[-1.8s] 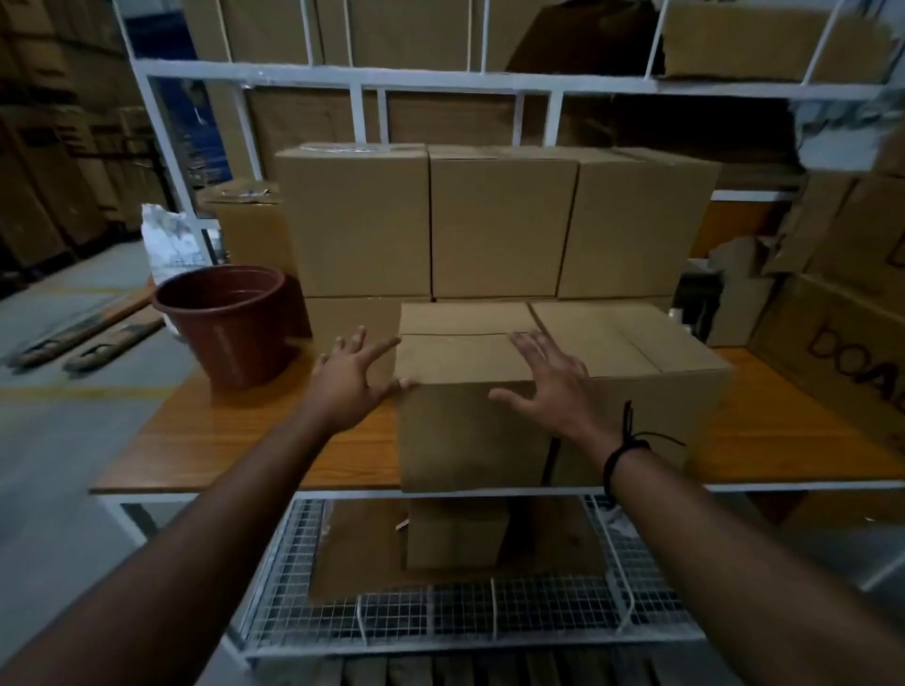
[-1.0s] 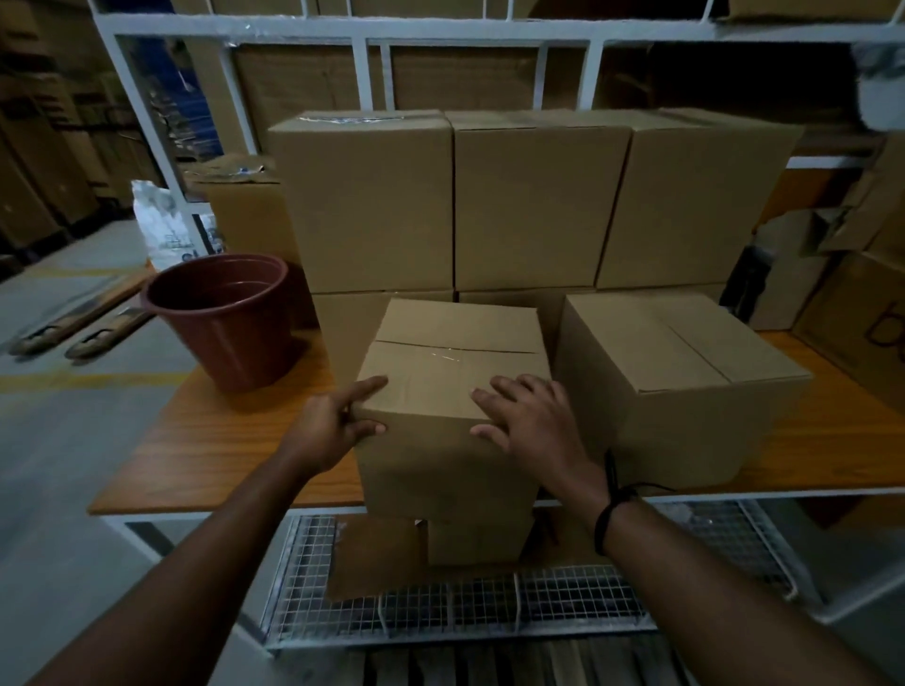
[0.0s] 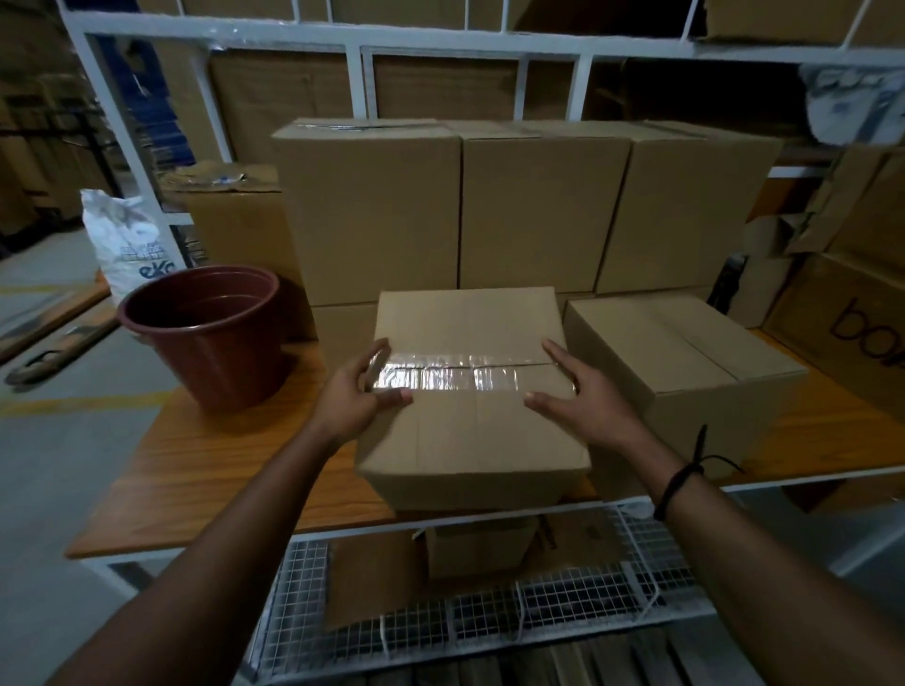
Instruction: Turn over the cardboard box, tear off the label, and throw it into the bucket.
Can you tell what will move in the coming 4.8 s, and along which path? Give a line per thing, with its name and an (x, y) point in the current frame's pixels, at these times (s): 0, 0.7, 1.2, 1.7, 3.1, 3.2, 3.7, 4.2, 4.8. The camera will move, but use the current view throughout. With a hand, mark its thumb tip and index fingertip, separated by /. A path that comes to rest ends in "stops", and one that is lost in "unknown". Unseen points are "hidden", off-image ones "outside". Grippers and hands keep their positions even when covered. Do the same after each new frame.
small cardboard box: (471, 400) (481, 427) (503, 420) (491, 432) (453, 429) stops
left hand: (409, 389)/(385, 337) (440, 382)/(373, 302) (440, 370)/(399, 309) (435, 423)/(402, 353) (397, 403)/(398, 371) stops
right hand: (528, 394)/(548, 335) (530, 369)/(551, 317) (560, 375)/(581, 313) (549, 438)/(564, 385) (434, 395)/(438, 362) (434, 396)/(435, 367) (458, 398)/(440, 373) (466, 375)/(439, 373) (472, 369)/(442, 373)

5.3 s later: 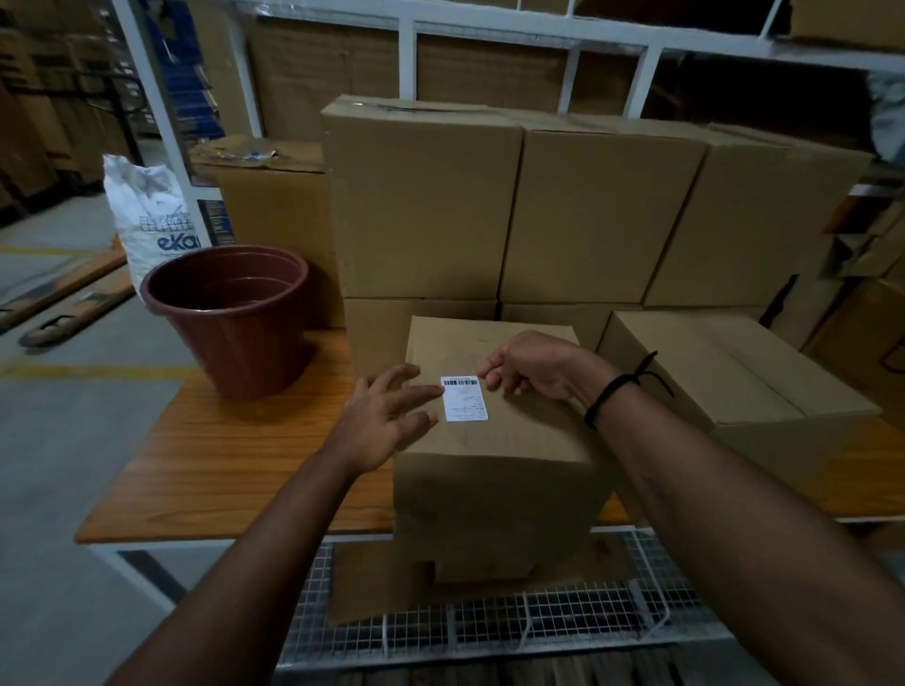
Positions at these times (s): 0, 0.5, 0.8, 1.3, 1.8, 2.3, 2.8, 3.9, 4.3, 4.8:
small cardboard box: (498, 441) (496, 441) (497, 443) (498, 443) (497, 444) (497, 445) (499, 443) (494, 436) (486, 431) (491, 422)
white barcode label with tape: (464, 399) (464, 399) (464, 399) (464, 399) (464, 399) (463, 399) (464, 399) (466, 383) (457, 374) (456, 328)
left hand: (431, 413)/(441, 384) (432, 412)/(442, 386) (431, 413)/(442, 384) (432, 415)/(441, 385) (430, 416)/(441, 388) (429, 414)/(440, 384) (431, 413)/(440, 382) (444, 423)/(441, 386) (427, 448)/(435, 380) (415, 337)/(415, 326)
right hand: (516, 381)/(482, 382) (515, 380)/(484, 382) (512, 377)/(483, 381) (511, 374)/(483, 380) (514, 379)/(483, 380) (508, 376)/(479, 385) (508, 370)/(483, 379) (480, 386)/(491, 354) (469, 382)/(471, 367) (465, 342)/(464, 323)

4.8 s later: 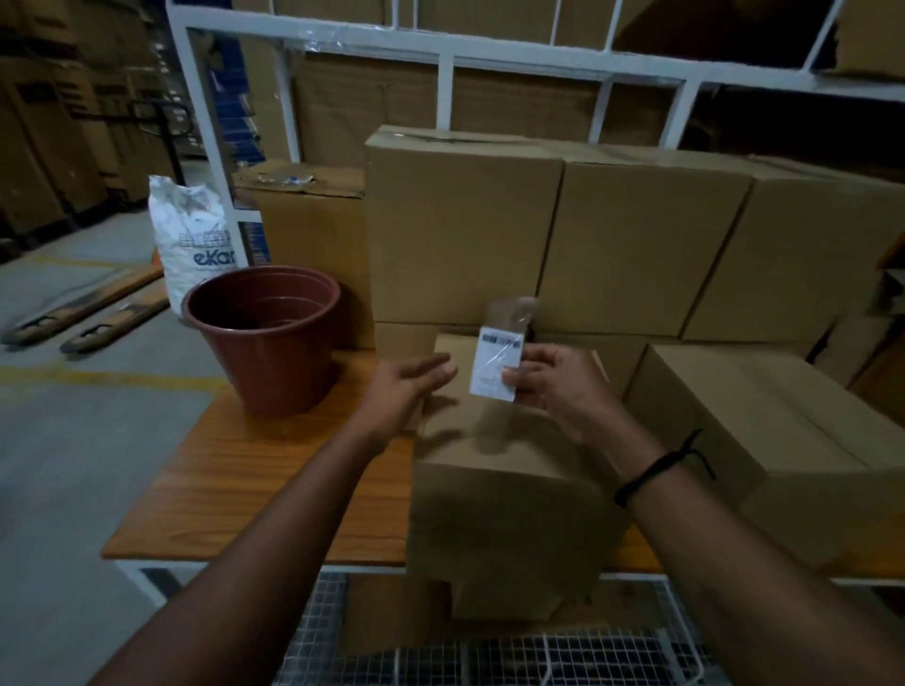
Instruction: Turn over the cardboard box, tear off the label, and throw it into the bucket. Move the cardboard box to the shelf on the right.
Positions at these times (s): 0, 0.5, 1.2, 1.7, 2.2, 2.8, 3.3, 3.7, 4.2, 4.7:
white barcode label with tape: (496, 364) (355, 339) (283, 284) (250, 322) hidden hidden hidden hidden hidden hidden
dark red plastic bucket: (269, 339) (269, 339) (257, 326) (262, 350) (268, 352) stops
left hand: (452, 369)/(450, 357) (343, 346)/(348, 348) (228, 352)/(247, 333) (214, 361)/(231, 360) (229, 363)/(236, 357) (423, 403)/(439, 370) (461, 432)/(463, 394) (472, 472)/(459, 405) stops
right hand: (503, 377)/(502, 357) (402, 347)/(375, 320) (293, 289)/(301, 288) (257, 321)/(268, 317) (278, 309)/(286, 314) (465, 348)/(468, 343) (515, 418)/(511, 382) (563, 452)/(528, 422) (581, 439)/(544, 425) (577, 439)/(539, 433)

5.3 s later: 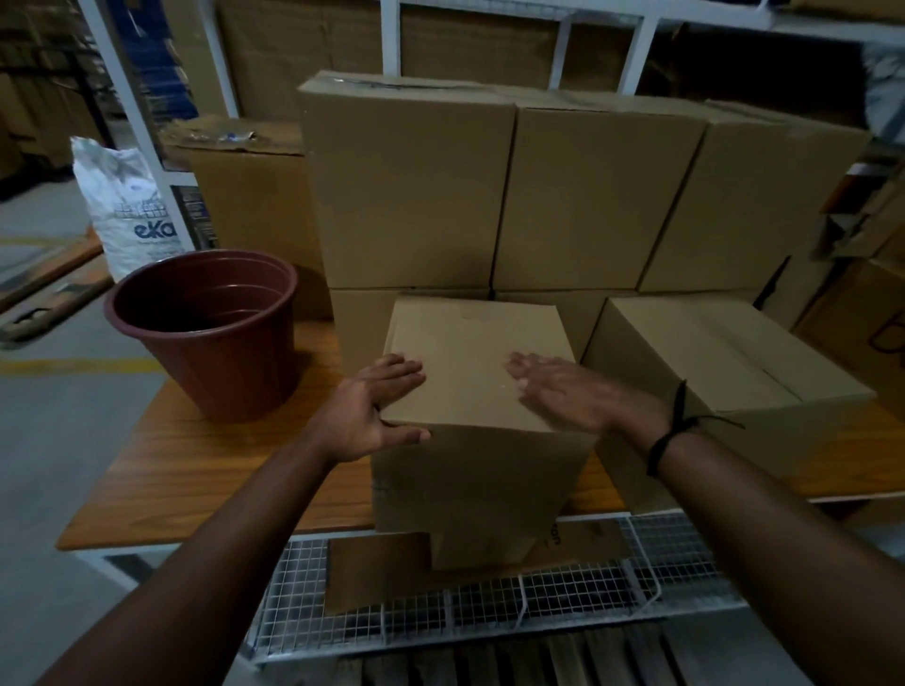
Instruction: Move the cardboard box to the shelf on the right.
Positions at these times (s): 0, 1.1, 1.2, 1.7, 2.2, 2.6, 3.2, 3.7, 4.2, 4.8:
small cardboard box: (478, 417) (478, 418) (478, 418) (479, 418) (473, 418) (489, 432) (498, 441) (503, 451) (493, 446) (496, 494)
left hand: (430, 426)/(421, 367) (430, 429)/(421, 366) (429, 430)/(421, 366) (430, 429)/(422, 364) (413, 452)/(382, 373) (434, 454)/(428, 381) (440, 458)/(431, 385) (434, 393)/(442, 353) (446, 394)/(434, 350) (447, 471)/(427, 404)
right hand: (519, 385)/(505, 357) (476, 420)/(462, 383) (485, 397)/(471, 370) (514, 377)/(512, 356) (541, 455)/(545, 406) (569, 381)/(571, 328) (561, 457)/(584, 381) (556, 392)/(563, 346) (549, 391)/(562, 351) (560, 452)/(573, 395)

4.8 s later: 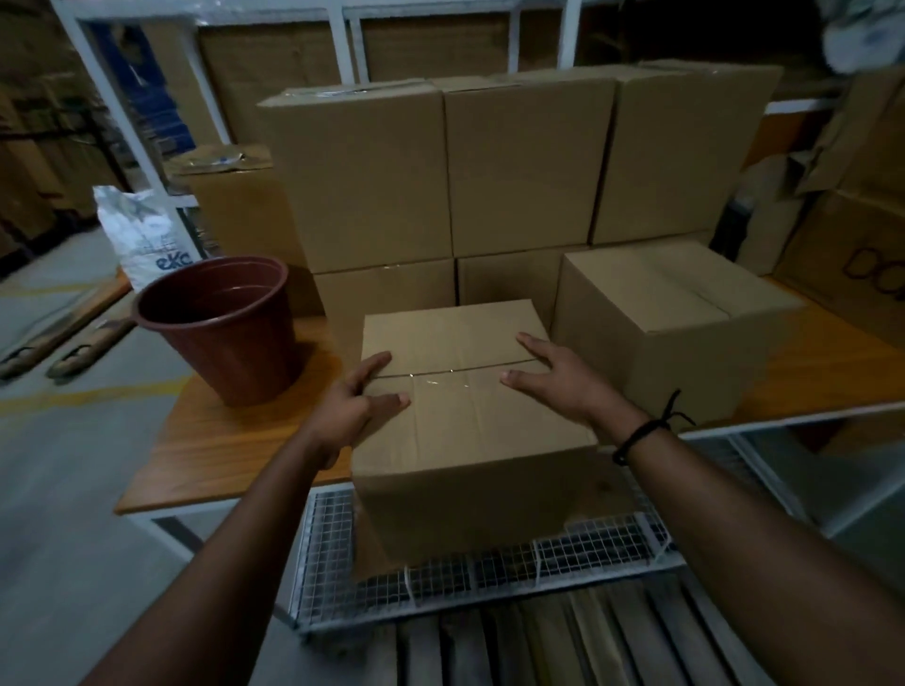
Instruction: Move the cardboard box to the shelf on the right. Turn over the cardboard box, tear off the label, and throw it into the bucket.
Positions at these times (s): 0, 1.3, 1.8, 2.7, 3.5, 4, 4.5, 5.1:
small cardboard box: (467, 427) outside (876, 362) (808, 303) (777, 279) (787, 268) stops
left hand: (406, 396)/(390, 350) outside (902, 295)/(862, 263) (884, 230)/(828, 221) (864, 246)/(806, 226) (873, 226)/(840, 196) (776, 274)/(725, 248) (697, 316)/(623, 293)
right hand: (501, 374)/(517, 332) outside outside outside (897, 238)/(874, 221) (882, 232)/(872, 208) (791, 265)/(766, 244) (751, 295)/(728, 265)

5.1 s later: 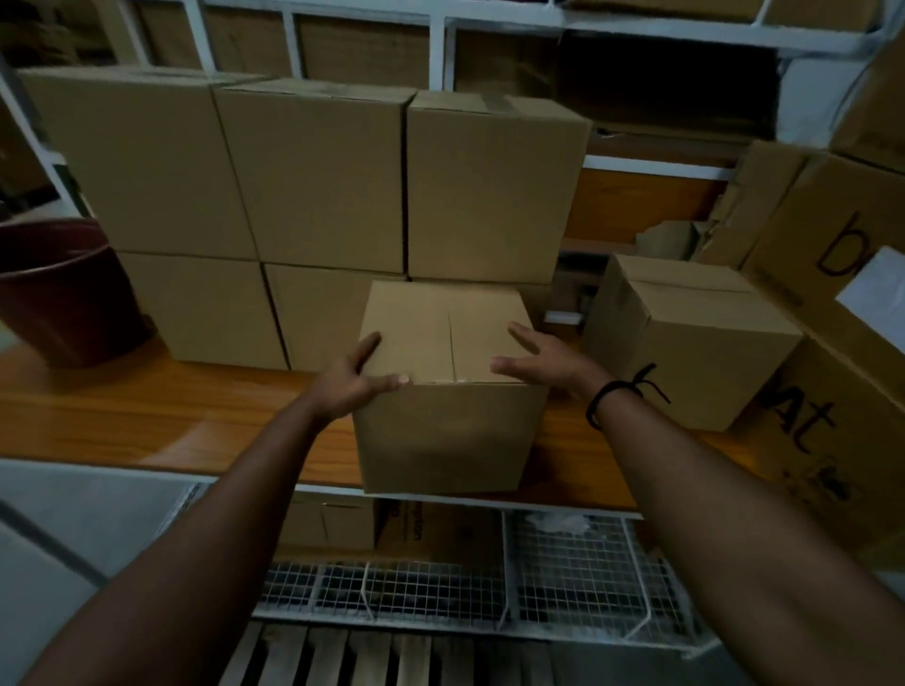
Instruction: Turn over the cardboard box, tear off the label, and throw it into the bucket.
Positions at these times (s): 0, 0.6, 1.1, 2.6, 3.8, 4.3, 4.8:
small cardboard box: (447, 385) (383, 402) (255, 389) (233, 393) (282, 389) (281, 389) (268, 380)
left hand: (410, 373)/(376, 332) (305, 367)/(298, 328) (135, 354)/(140, 310) (111, 348)/(97, 271) (171, 317)/(181, 297) (167, 311)/(184, 298) (154, 332)/(173, 307)
right hand: (487, 363)/(510, 325) (416, 364)/(440, 324) (248, 349)/(293, 309) (216, 392)/(248, 317) (279, 323)/(314, 298) (283, 322)/(317, 300) (244, 393)/(276, 341)

